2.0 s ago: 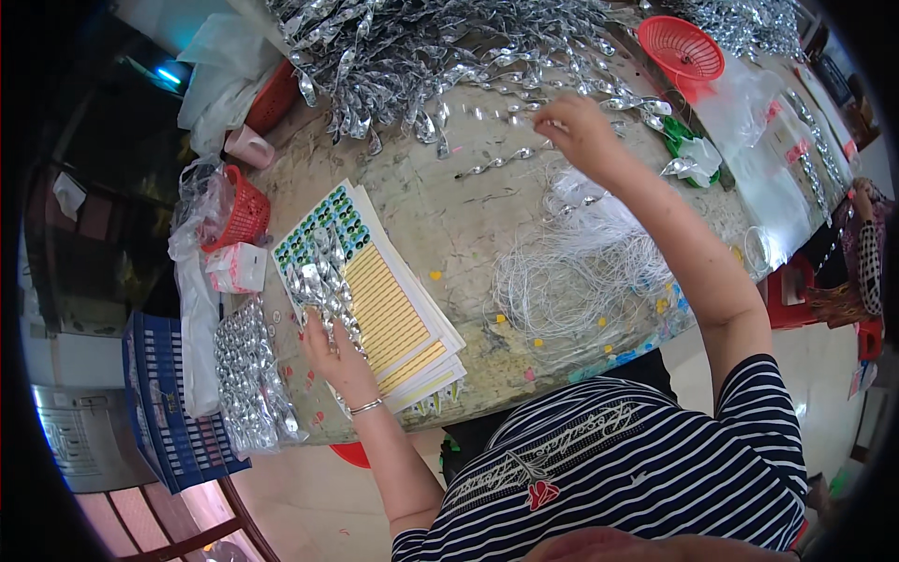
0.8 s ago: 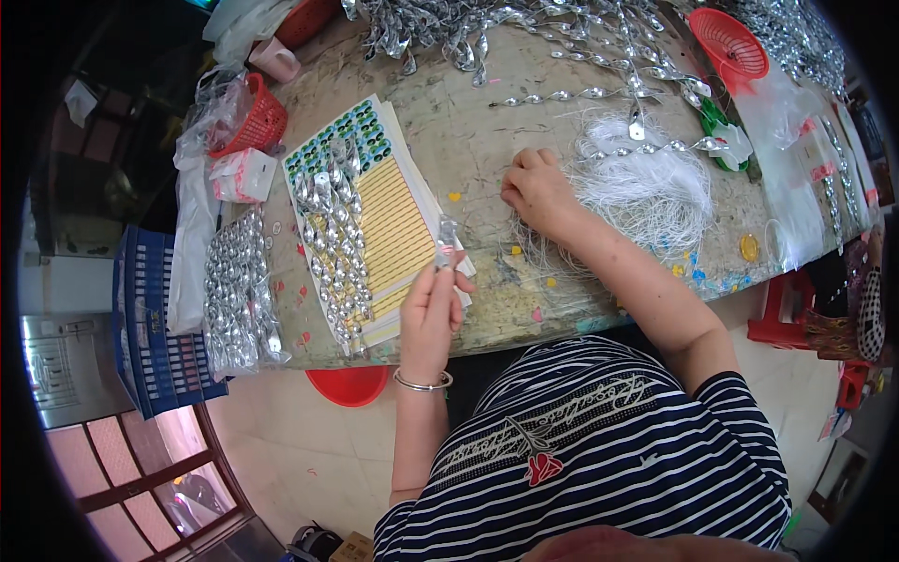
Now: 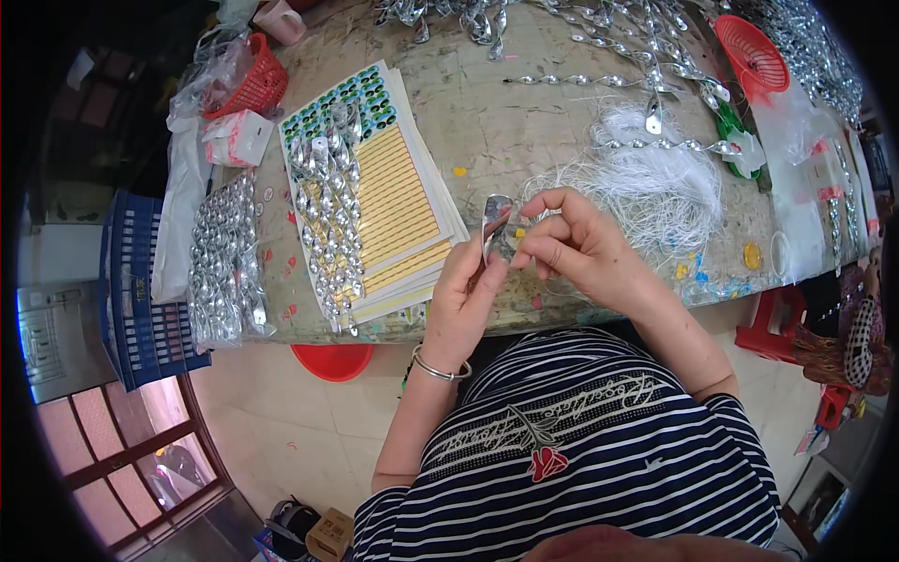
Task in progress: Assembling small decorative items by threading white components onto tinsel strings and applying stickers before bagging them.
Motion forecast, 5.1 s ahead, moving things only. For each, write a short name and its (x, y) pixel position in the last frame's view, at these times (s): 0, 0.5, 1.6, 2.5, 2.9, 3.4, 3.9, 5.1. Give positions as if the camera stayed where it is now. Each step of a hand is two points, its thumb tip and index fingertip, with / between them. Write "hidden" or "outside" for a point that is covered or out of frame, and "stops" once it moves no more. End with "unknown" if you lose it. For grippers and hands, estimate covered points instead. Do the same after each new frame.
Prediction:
silver twisted spiral strip: (492, 233) (479, 241) (466, 248) (493, 244) (496, 246) (497, 248) (499, 249) (519, 255)
thin white string: (517, 236) (511, 249) (509, 260) (518, 228) (517, 227) (516, 228) (517, 227) (550, 242)
left hand: (498, 263)/(493, 225) (502, 246)/(499, 226) (494, 255)/(493, 259) (504, 268)/(495, 227) (507, 271)/(498, 230) (506, 274)/(494, 233) (505, 275)/(493, 234) (514, 282)/(516, 235)
right hand: (532, 242)/(528, 220) (527, 253)/(521, 255) (524, 270)/(522, 271) (537, 239)/(536, 247) (533, 243)/(534, 248) (531, 245)/(533, 249) (534, 241)/(534, 246) (538, 253)/(538, 236)

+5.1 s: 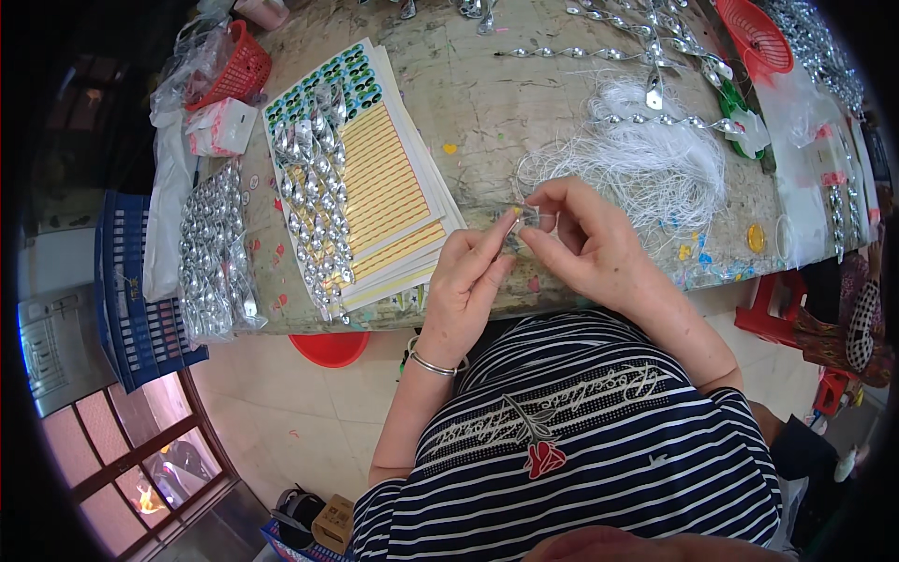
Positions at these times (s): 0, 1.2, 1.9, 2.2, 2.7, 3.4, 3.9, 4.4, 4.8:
silver twisted spiral strip: (514, 236) (505, 275) (481, 309) (489, 309) (476, 334) hidden hidden hidden (446, 366)
thin white string: (548, 222) (513, 255) (528, 254) (503, 266) (511, 264) (560, 284) (554, 272) (572, 288) (569, 280)
left hand: (510, 265)/(511, 215) (508, 266)/(514, 254) (508, 268)/(515, 264) (492, 272)/(498, 270) (482, 282)/(486, 287) (513, 294)/(514, 303) (510, 292)/(511, 297) (542, 290)/(544, 285) (552, 294)/(560, 291)
right hand: (534, 234)/(535, 215) (512, 242)/(510, 240) (565, 250)/(563, 247) (528, 275)/(527, 269) (562, 277)/(566, 263) (622, 291)/(622, 278) (617, 274)/(613, 262) (603, 289)/(602, 284) (586, 259)/(581, 247)

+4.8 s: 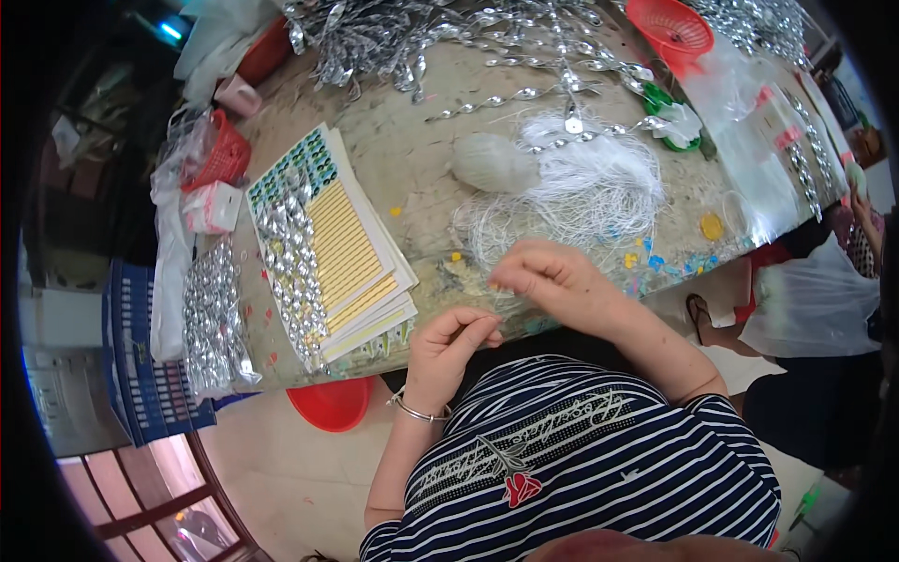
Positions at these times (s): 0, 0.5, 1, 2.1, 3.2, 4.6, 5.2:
silver twisted spiral strip: (398, 395) (383, 400) (383, 398) (355, 405) (388, 391) (397, 387) (389, 384)
thin white string: (497, 306) (482, 335) (481, 336) (442, 358) (463, 304) (483, 311) (480, 305)
green fruit in foam net and plastic wrap: (492, 163) (480, 156) (447, 163) (241, 218) (232, 228) stops
left hand: (486, 322)/(495, 319) (473, 340)/(481, 339) (475, 340)/(486, 337) (437, 363)/(451, 363) (466, 320)/(476, 314) (487, 324)/(494, 322) (476, 324)/(484, 312)
right hand: (505, 284)/(501, 274) (482, 178)/(477, 130) (459, 118)/(437, 146) (233, 209)/(239, 179) (479, 305)/(462, 298) (486, 310)/(477, 303) (481, 291)/(479, 291)

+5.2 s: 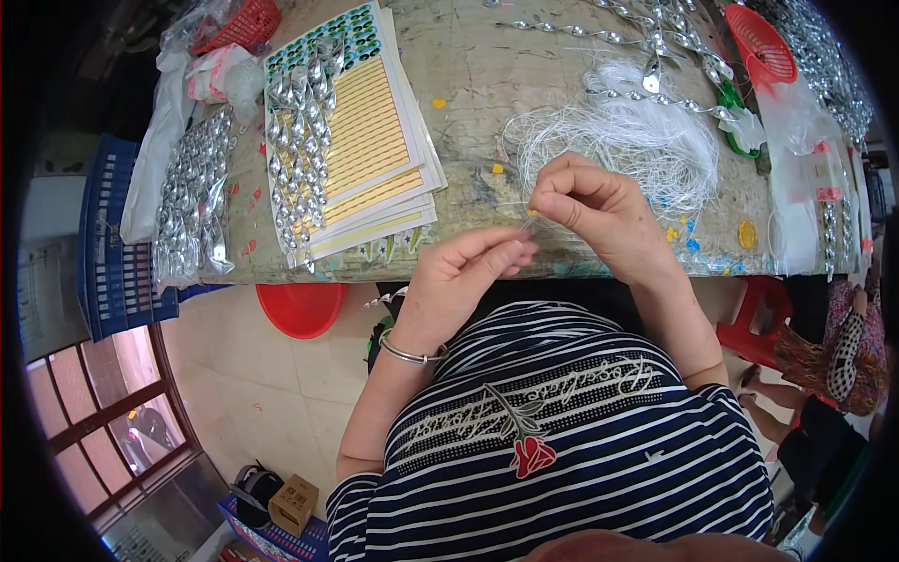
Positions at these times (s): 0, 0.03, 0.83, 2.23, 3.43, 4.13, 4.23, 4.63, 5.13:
thin white string: (530, 225) (530, 223) (525, 222) (527, 238) (516, 228) (519, 232) (517, 232) stops
left hand: (518, 246)/(527, 235) (516, 241)/(525, 229) (513, 238)/(520, 235) (512, 251)/(517, 250) (508, 234)/(514, 235) (515, 245)/(519, 247) (513, 243)/(517, 245) (507, 245)/(509, 244) (511, 249)/(510, 244)
right hand: (540, 209)/(535, 209) (542, 207)/(537, 208) (550, 218)/(529, 209) (547, 224)/(555, 217) (523, 259)/(523, 245) (523, 217)/(519, 223) (519, 220)/(511, 223) (539, 239)/(534, 229) (536, 244)/(533, 231)

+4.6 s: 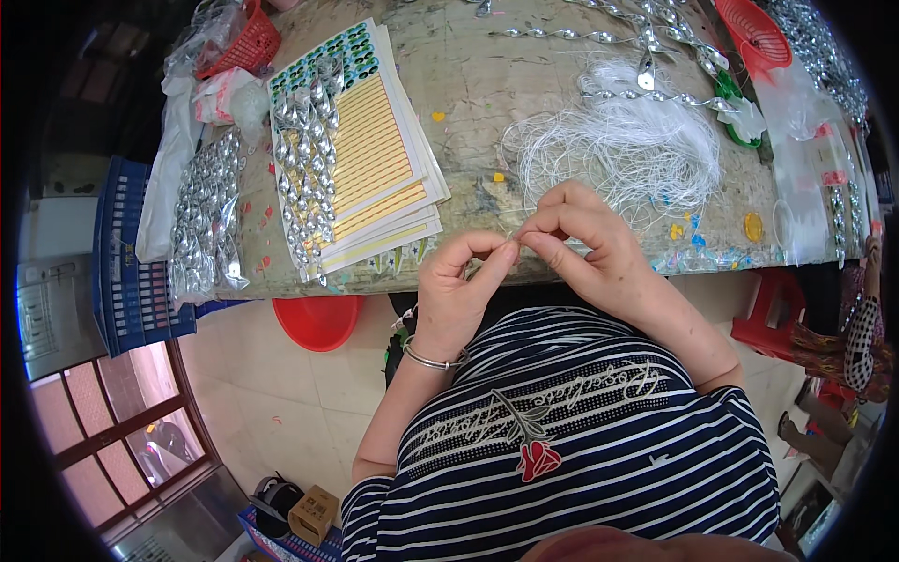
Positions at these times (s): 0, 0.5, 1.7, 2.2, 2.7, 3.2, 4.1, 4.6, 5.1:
silver twisted spiral strip: (409, 313) (412, 309) (410, 311) (408, 315) (408, 312) (409, 312) (405, 324) (393, 218) (295, 153)
thin white string: (515, 239) (510, 238) (524, 248) (522, 245) (527, 263) (515, 253) (535, 227) (425, 157) hidden
left hand: (507, 252)/(509, 250) (512, 255)/(510, 250) (514, 261)/(517, 258) (514, 258)/(517, 251) (508, 253)/(516, 251) (508, 257)/(518, 267) (511, 281)/(519, 270) (384, 272)/(392, 264) (292, 172)/(281, 157)
right hand: (536, 244)/(531, 234) (535, 249)/(531, 237) (531, 246)/(527, 235) (529, 237)/(525, 237) (520, 264)/(506, 239) (526, 259)/(523, 256) (566, 165)/(566, 177) (562, 97)/(542, 107) (598, 131)/(581, 135)

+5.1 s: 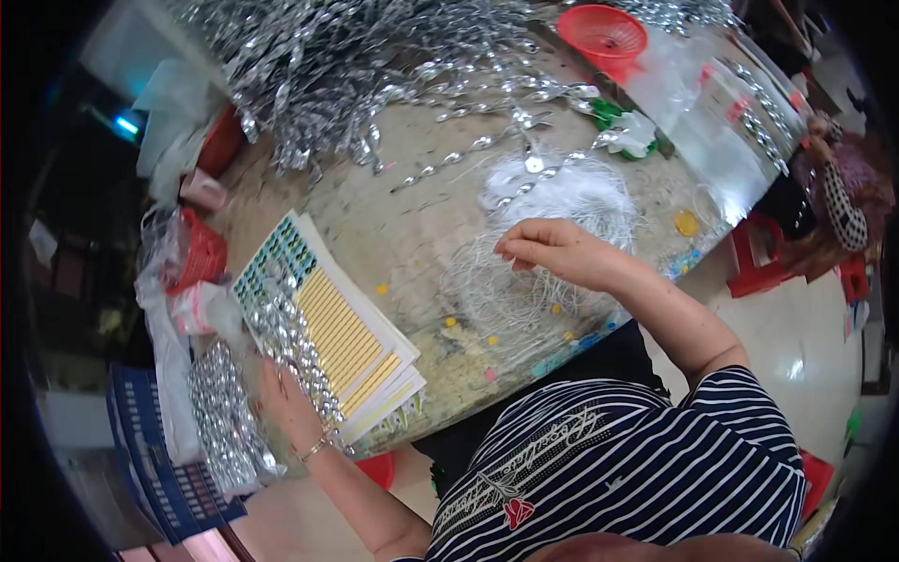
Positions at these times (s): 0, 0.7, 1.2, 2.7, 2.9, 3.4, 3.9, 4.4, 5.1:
silver twisted spiral strip: (517, 118) (533, 92) (493, 308) (454, 361) (454, 353) (431, 369) (436, 368) (435, 368) (440, 359)
thin white string: hidden hidden hidden (524, 295) (476, 344) (508, 284) (518, 287) (460, 320) (456, 344)
left hand: (285, 369)/(271, 357) (353, 373)/(342, 359) (420, 359)/(380, 332) (468, 373)/(463, 353) (480, 358)/(475, 341) (456, 374)/(458, 372) (457, 371)/(457, 366) (455, 371)/(457, 363) (438, 374)/(442, 354)
right hand: (508, 246)/(499, 253) (532, 122)/(536, 120) (526, 287)/(516, 282) (533, 280)/(531, 279) (497, 345)/(499, 340) (517, 282)/(519, 281) (528, 285)/(528, 277) (480, 322)/(469, 316) (472, 337)/(468, 331)

